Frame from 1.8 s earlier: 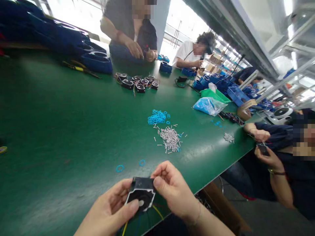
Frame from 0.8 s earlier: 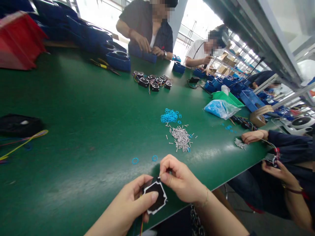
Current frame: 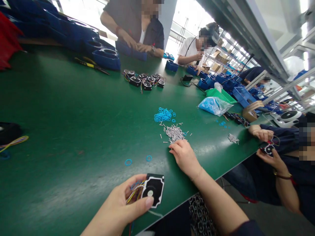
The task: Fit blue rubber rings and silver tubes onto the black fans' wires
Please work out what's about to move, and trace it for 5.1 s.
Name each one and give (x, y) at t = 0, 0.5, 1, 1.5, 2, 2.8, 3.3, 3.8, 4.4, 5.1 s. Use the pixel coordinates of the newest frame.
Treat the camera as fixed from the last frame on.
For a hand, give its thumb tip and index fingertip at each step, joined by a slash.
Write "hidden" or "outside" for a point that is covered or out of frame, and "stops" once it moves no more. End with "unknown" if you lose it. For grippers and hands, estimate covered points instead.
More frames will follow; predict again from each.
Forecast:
black fan with coloured wires: (153, 190) (154, 196) (156, 205) (148, 195) (158, 213) (155, 213) (137, 213) (114, 212) (131, 100) (161, 87)
black fan with coloured wires: (7, 133) (7, 133) (7, 133) (7, 133) (7, 133) (7, 133) (7, 133) (7, 133) outside (136, 170)
small silver tube: (170, 148) (152, 179) (154, 184) hidden hidden hidden hidden hidden hidden hidden
small silver tube: hidden hidden hidden (162, 144) (146, 200) hidden hidden hidden hidden hidden
left hand: (155, 195)/(152, 178) (155, 203)/(156, 194) (158, 205)/(160, 190) (148, 186)/(132, 174) (157, 205)/(140, 178) (151, 217)/(139, 183) unknown
right hand: (172, 151)/(169, 150) (151, 178)/(153, 182) (151, 187)/(157, 182) (164, 143)/(164, 145) (144, 202)/(147, 206) (144, 204)/(145, 206) (145, 206)/(142, 196) (106, 208)/(93, 192) (103, 120)/(101, 110) (152, 193)/(155, 168)

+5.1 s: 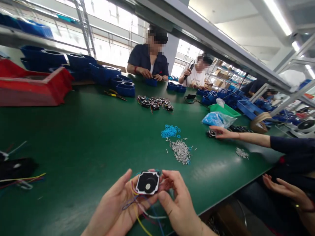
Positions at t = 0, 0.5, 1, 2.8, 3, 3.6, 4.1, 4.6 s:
black fan with coloured wires: (148, 183) (140, 189) (147, 197) hidden hidden (140, 179) stops
black fan with coloured wires: (19, 169) (19, 169) (19, 169) hidden hidden (20, 180) (124, 201) (140, 198)
blue rubber ring: (158, 173) (157, 172) (152, 201) hidden hidden (140, 191) (140, 191) hidden
blue rubber ring: (188, 162) (188, 162) (188, 162) (188, 162) (186, 160) (193, 169) (142, 208) (147, 205)
left hand: (138, 174)/(154, 175) (138, 195)/(149, 182) (140, 207)/(142, 196) unknown
right hand: (161, 198)/(163, 176) (160, 171)/(159, 171) (153, 192)/(152, 196) (176, 171)/(173, 166) (191, 162)/(189, 159) (193, 173)/(194, 169) (143, 208)/(140, 210) (153, 204)/(151, 203)

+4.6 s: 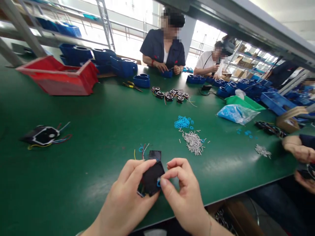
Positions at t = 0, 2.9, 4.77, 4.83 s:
black fan with coloured wires: (153, 178) hidden (192, 172) (198, 175)
right hand: (165, 183)/(163, 181) (203, 132)/(205, 137) (205, 151)/(203, 151) (204, 149)/(203, 149)

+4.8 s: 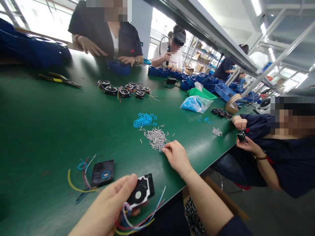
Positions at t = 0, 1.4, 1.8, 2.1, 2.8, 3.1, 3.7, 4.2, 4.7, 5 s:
black fan with coloured wires: (140, 191) hidden (132, 189) (134, 188) (134, 196) (138, 187) (140, 189) (140, 196) (140, 199) (141, 200)
small silver tube: hidden hidden (164, 150) (158, 155) hidden hidden hidden hidden hidden hidden
small silver tube: hidden hidden hidden hidden hidden hidden (165, 145) (145, 176) hidden hidden
right hand: (165, 149)/(164, 149) (158, 165)/(152, 166) (165, 148)/(165, 150) (161, 155)/(157, 152) (140, 177)/(135, 181) (151, 174)/(140, 175) (166, 145)/(166, 147) (151, 175)/(146, 177) (147, 180)/(146, 184) (151, 180)/(145, 187)

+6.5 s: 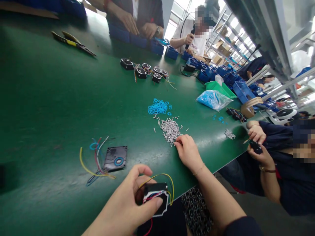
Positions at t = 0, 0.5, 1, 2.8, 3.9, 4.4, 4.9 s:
black fan with coloured wires: (116, 159) (116, 159) (116, 159) (116, 159) (138, 184) (138, 191) (138, 185)
black fan with coloured wires: (156, 199) (152, 196) (149, 197) (163, 83) (171, 85) stops
small silver tube: (175, 143) (169, 159) (147, 190) hidden hidden hidden hidden
small silver tube: hidden hidden hidden hidden (153, 179) (154, 187) (145, 166)
left hand: (163, 196)/(154, 180) (158, 195)/(149, 171) (154, 201)/(147, 177) unknown
right hand: (177, 143)/(176, 143) (173, 159)/(171, 160) (151, 190)/(152, 188) (169, 92)/(171, 89) (161, 180)/(162, 187) (160, 188)/(161, 195) (169, 151)/(168, 152)

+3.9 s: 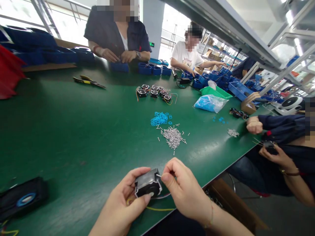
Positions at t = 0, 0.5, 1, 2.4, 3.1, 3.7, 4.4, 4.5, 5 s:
black fan with coloured wires: (148, 184) (149, 191) (149, 186) (145, 185) (139, 182) (143, 187) (143, 189) (145, 185) (141, 180)
small silver tube: (158, 175) (160, 181) (152, 168) hidden hidden hidden hidden hidden hidden
small silver tube: hidden hidden hidden (182, 139) (157, 184) (154, 175) hidden hidden hidden
left hand: (153, 191)/(148, 172) (155, 196)/(149, 181) (150, 182)/(147, 175) (153, 182)/(143, 175) (145, 175)/(138, 165) (148, 179)/(138, 169) (151, 182)/(140, 175) (150, 179)/(138, 175) (140, 172)/(130, 182)
right hand: (164, 175)/(166, 181) (164, 181)/(166, 187) (173, 154)/(171, 155) (185, 140)/(185, 142) (161, 182)/(162, 185) (154, 171)/(156, 175) (171, 157)/(171, 155) (182, 145)/(180, 144) (184, 142)/(184, 144)

